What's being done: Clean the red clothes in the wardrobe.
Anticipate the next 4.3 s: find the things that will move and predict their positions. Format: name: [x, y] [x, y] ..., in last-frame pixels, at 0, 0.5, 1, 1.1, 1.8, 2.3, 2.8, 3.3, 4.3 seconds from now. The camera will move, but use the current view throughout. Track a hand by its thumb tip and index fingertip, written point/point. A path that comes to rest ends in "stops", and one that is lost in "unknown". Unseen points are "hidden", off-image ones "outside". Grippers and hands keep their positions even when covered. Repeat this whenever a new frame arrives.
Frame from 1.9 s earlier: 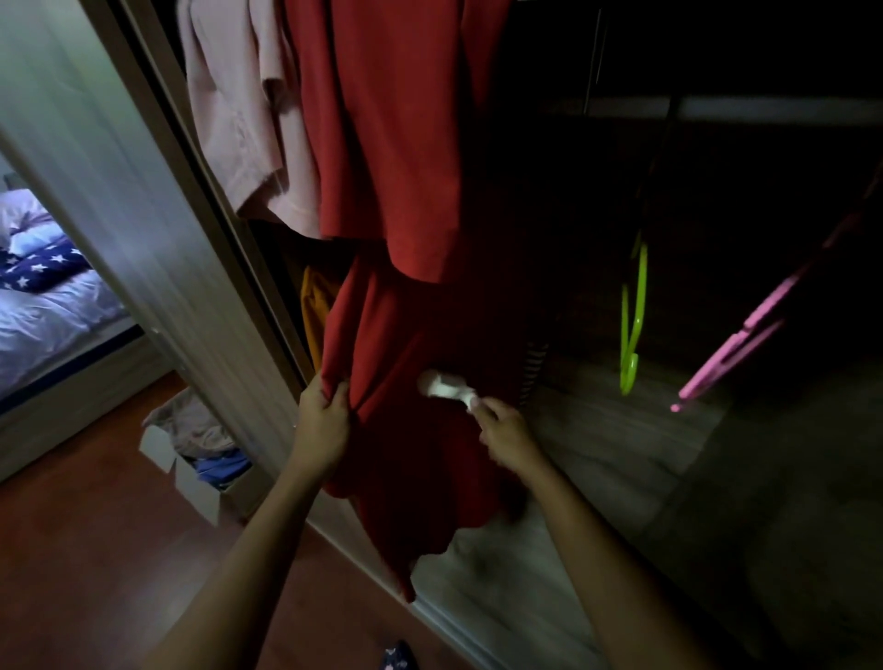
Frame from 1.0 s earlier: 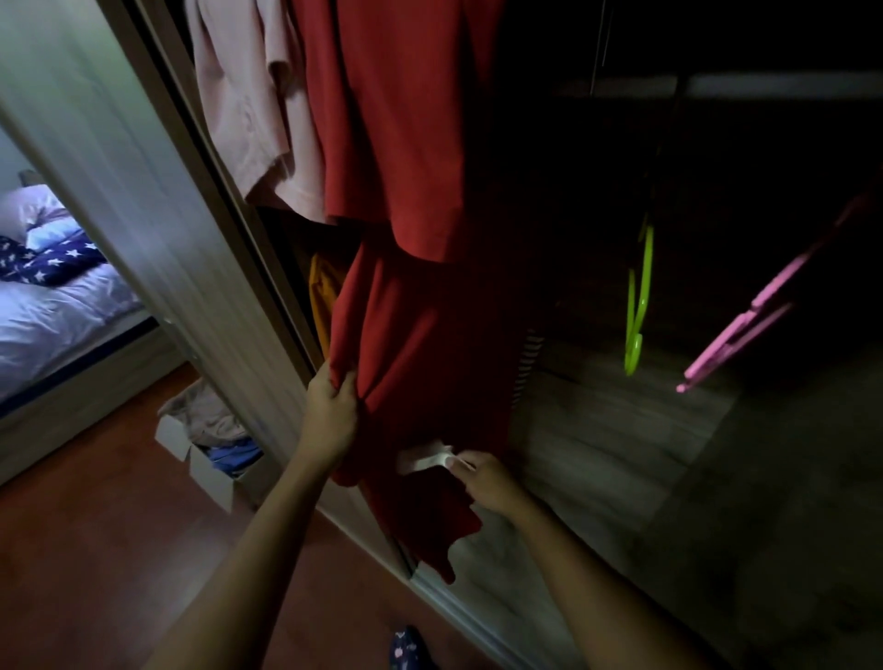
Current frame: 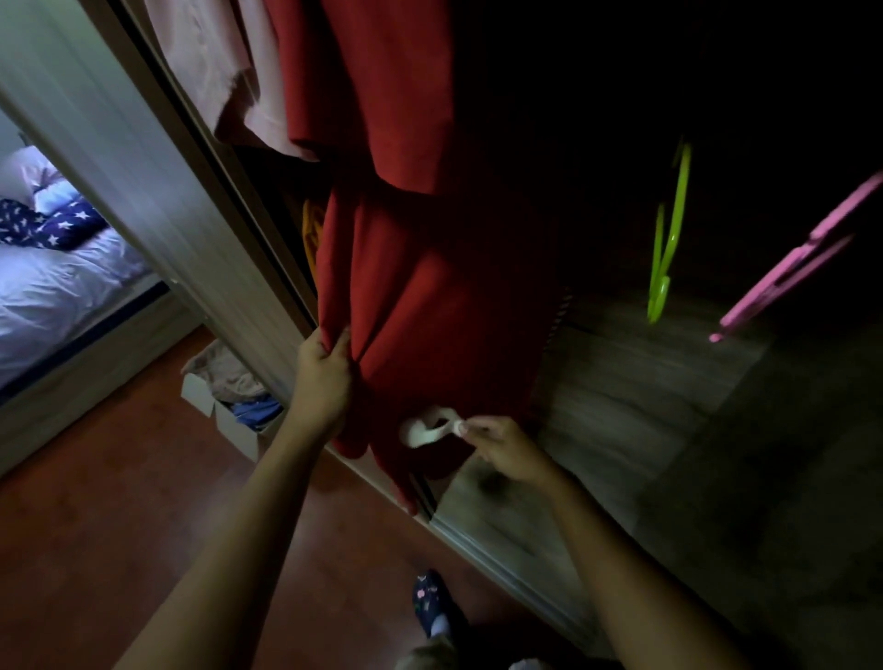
white lint roller: [432, 427] [496, 330] [450, 407] [460, 361] [478, 431] [494, 250] [442, 373] [479, 303] [456, 364]
plain red shirt: [428, 325] [417, 337] [424, 316] [425, 316] [419, 327] [425, 341] [434, 325] [442, 352] [458, 333]
left hand: [353, 323]/[369, 318] [352, 323]/[373, 326] [359, 325]/[376, 329] [361, 327]/[377, 330] [361, 324]/[380, 325] [364, 330]/[381, 327] [371, 338]/[386, 337] [392, 338]/[408, 348] [411, 331]/[423, 365]
right hand: [457, 425]/[461, 445] [518, 351]/[504, 362] [470, 406]/[475, 426] [486, 363]/[482, 374] [488, 431]/[493, 430] [519, 283]/[511, 287] [471, 378]/[465, 385] [507, 323]/[497, 327] [484, 370]/[473, 384]

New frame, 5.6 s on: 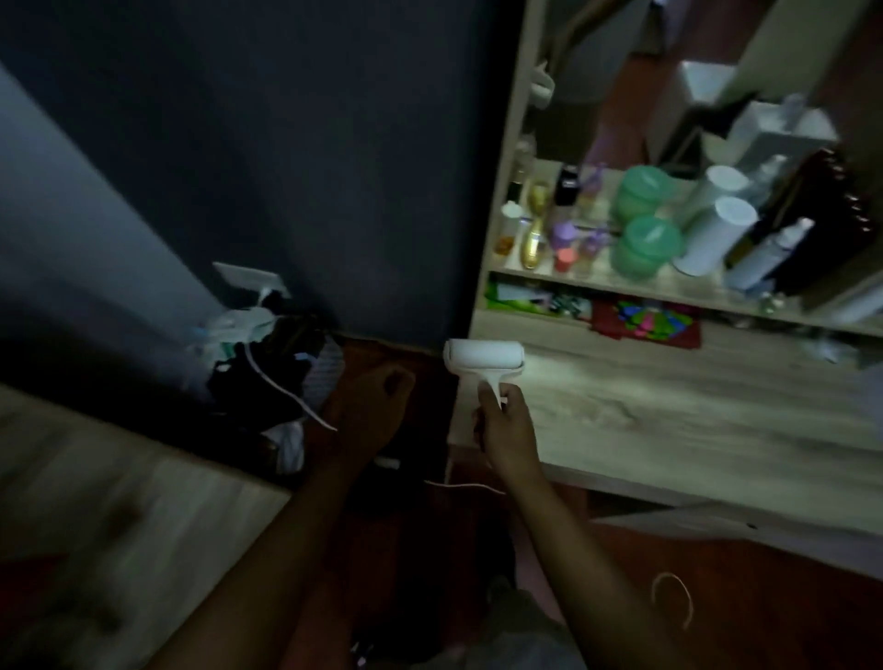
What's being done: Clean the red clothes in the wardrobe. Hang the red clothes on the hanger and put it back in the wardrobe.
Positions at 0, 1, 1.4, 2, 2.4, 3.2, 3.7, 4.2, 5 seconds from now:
white lint roller: [486, 362] [595, 348] [592, 352] [601, 345] hidden hidden hidden hidden hidden
left hand: [411, 373]/[409, 381] [544, 385]/[522, 365] [544, 387]/[527, 360] [484, 316]/[463, 307] outside unknown
right hand: [482, 381]/[480, 395] [583, 375]/[587, 381] [575, 384]/[581, 390] [514, 305]/[510, 302] outside unknown

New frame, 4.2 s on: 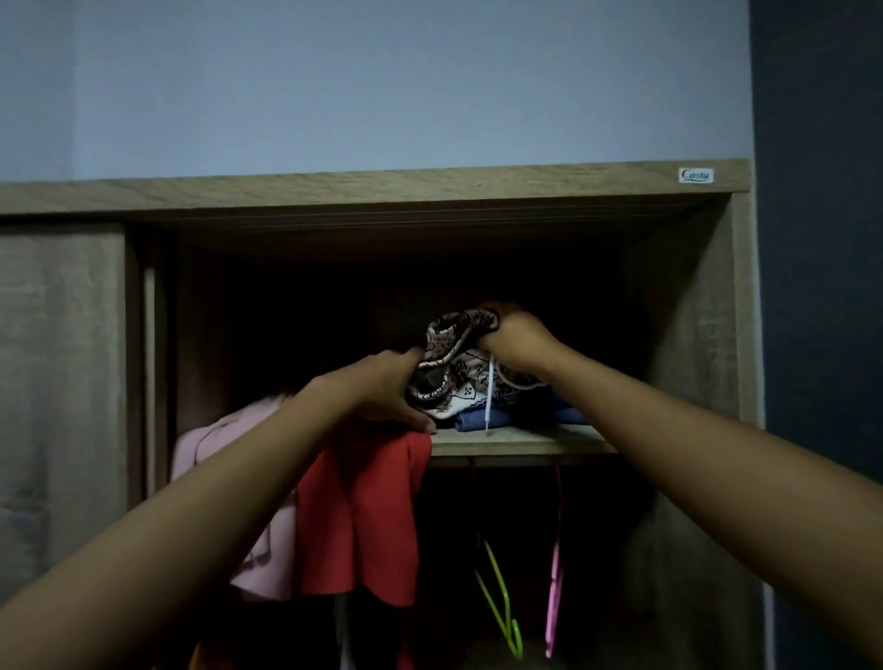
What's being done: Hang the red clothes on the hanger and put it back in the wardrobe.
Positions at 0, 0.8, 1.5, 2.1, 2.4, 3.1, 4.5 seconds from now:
red polo shirt with white trim: [362, 511] [362, 511] [362, 511] [362, 511] [362, 511] [365, 505] [429, 575]
black and white patterned drawstring garment: [455, 366] [460, 336] [541, 347] [544, 367] [544, 372] [551, 374] [551, 374]
left hand: [435, 431]/[422, 370] [443, 314]/[443, 303] [514, 358]/[513, 341] [524, 345]/[532, 340] [528, 364]/[534, 352] [369, 417]/[343, 392] [366, 423]/[340, 395]
right hand: [472, 339]/[467, 331] [465, 345]/[488, 330] [567, 369]/[571, 364] [549, 340]/[552, 322] [547, 365]/[555, 357] [409, 372]/[421, 370] [410, 456]/[397, 442]

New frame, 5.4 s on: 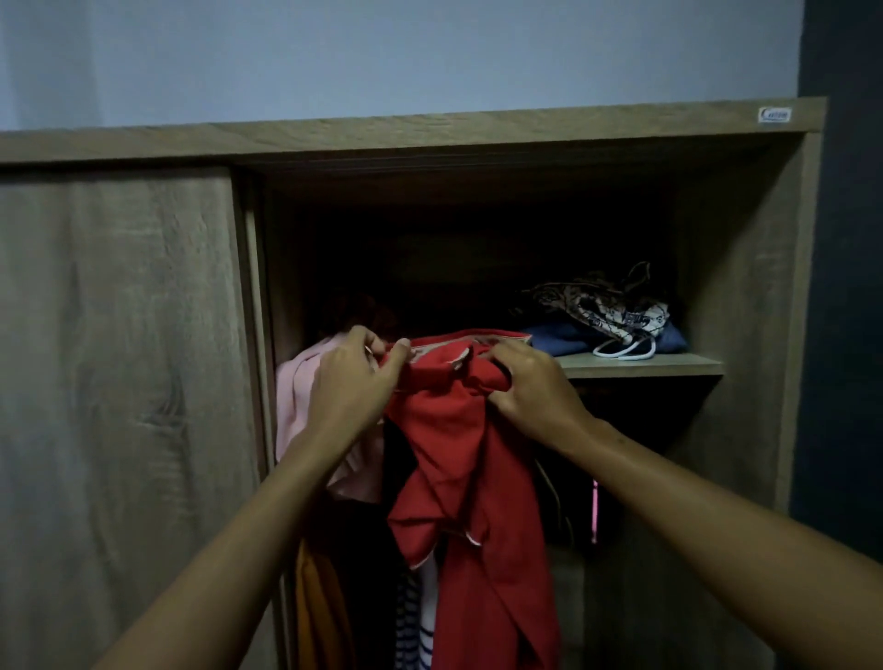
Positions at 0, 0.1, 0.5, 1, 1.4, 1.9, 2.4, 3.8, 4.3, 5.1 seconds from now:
red polo shirt with white trim: [476, 490] [476, 500] [460, 530] [429, 656] outside [509, 657] [496, 628] outside outside outside
lime green plastic hanger: [549, 490] [549, 490] [549, 490] [549, 490] [549, 490] [549, 490] [538, 474] [680, 629] [630, 461] [579, 527]
left hand: [403, 338]/[381, 356] [405, 339]/[376, 349] [404, 361]/[398, 375] [453, 417]/[456, 416] [419, 540]/[417, 544] [475, 466]/[487, 491] [472, 463]/[475, 490] [542, 500]/[534, 525] [546, 461]/[550, 497] [365, 469]/[366, 455]
right hand: [486, 391]/[480, 368] [492, 397]/[484, 371] [475, 439]/[467, 395] [490, 470]/[498, 474] [545, 518]/[534, 526] [538, 462]/[550, 477] [535, 460]/[541, 473] [748, 639]/outside [674, 529]/[657, 537] [615, 548]/[659, 549]

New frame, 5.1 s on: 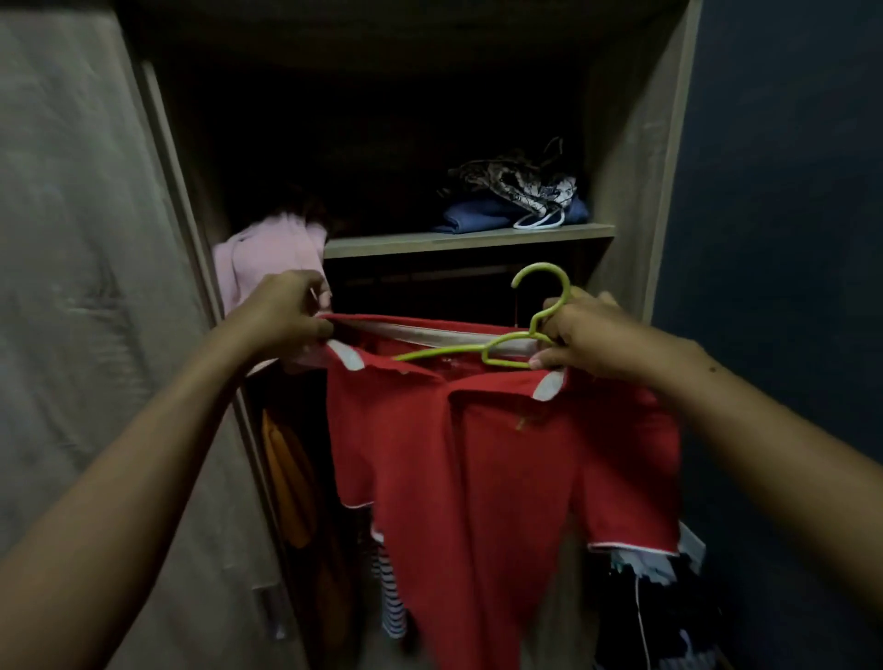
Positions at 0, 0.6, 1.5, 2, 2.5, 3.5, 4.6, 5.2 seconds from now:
plain red shirt: hidden hidden hidden hidden hidden [426, 457] [443, 417] [462, 368]
red polo shirt with white trim: [483, 470] [437, 512] [454, 511] [505, 514] [499, 520] [568, 463] [503, 401] [372, 471]
lime green plastic hanger: [504, 348] [474, 401] [463, 388] [505, 370] [481, 366] [497, 341] [472, 285] hidden
light pink shirt: [269, 263] [269, 263] [269, 263] [269, 263] [269, 263] [269, 263] [269, 263] [286, 296]
left hand: [322, 328]/[321, 314] [381, 324]/[369, 316] [371, 328]/[337, 322] [419, 336]/[385, 340] [414, 359]/[393, 372] [417, 350]/[403, 367] [408, 360]/[399, 369] [336, 203]/[294, 191]
right hand: [530, 362]/[560, 356] [480, 312]/[486, 322] [442, 305]/[447, 293] [460, 277]/[468, 270] [528, 338]/[530, 345] [519, 335]/[547, 347] [448, 326]/[444, 345] [407, 276]/[417, 293]

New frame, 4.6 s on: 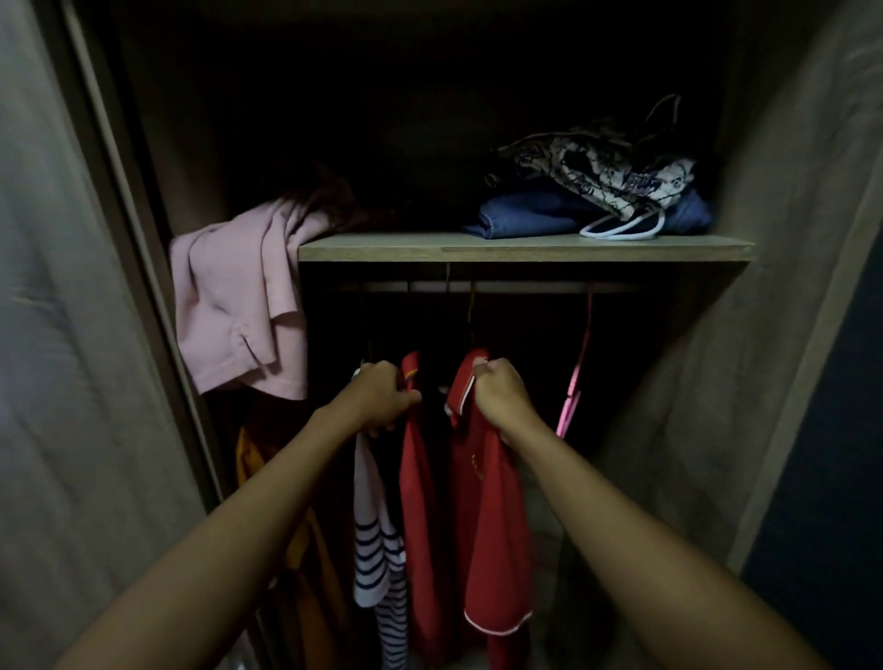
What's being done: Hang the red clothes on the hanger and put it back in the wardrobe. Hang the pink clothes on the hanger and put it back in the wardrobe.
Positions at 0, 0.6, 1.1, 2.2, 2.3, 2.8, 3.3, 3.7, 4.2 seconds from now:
plain red shirt: [418, 497] [405, 463] stops
red polo shirt with white trim: [490, 511] outside stops
light pink shirt: [246, 297] [254, 303] [286, 311] [349, 317] [338, 313] [316, 327] [322, 440] [334, 438] [235, 553]
left hand: [414, 395]/[401, 405] [330, 190]/[286, 173] [317, 235]/[300, 233] [189, 193]/[161, 116] [202, 209]/[165, 115] [158, 277]/[181, 189] [245, 378]/[224, 258] [194, 311]/[231, 353] [114, 481]/[173, 452]
right hand: [477, 357]/[472, 380] [387, 296]/[402, 320] [342, 176]/[364, 189] [352, 156]/[320, 148] [338, 150]/[309, 141] [366, 144]/[335, 138] [383, 179]/[364, 175] [357, 193]/[353, 206] [366, 353]/[335, 320]

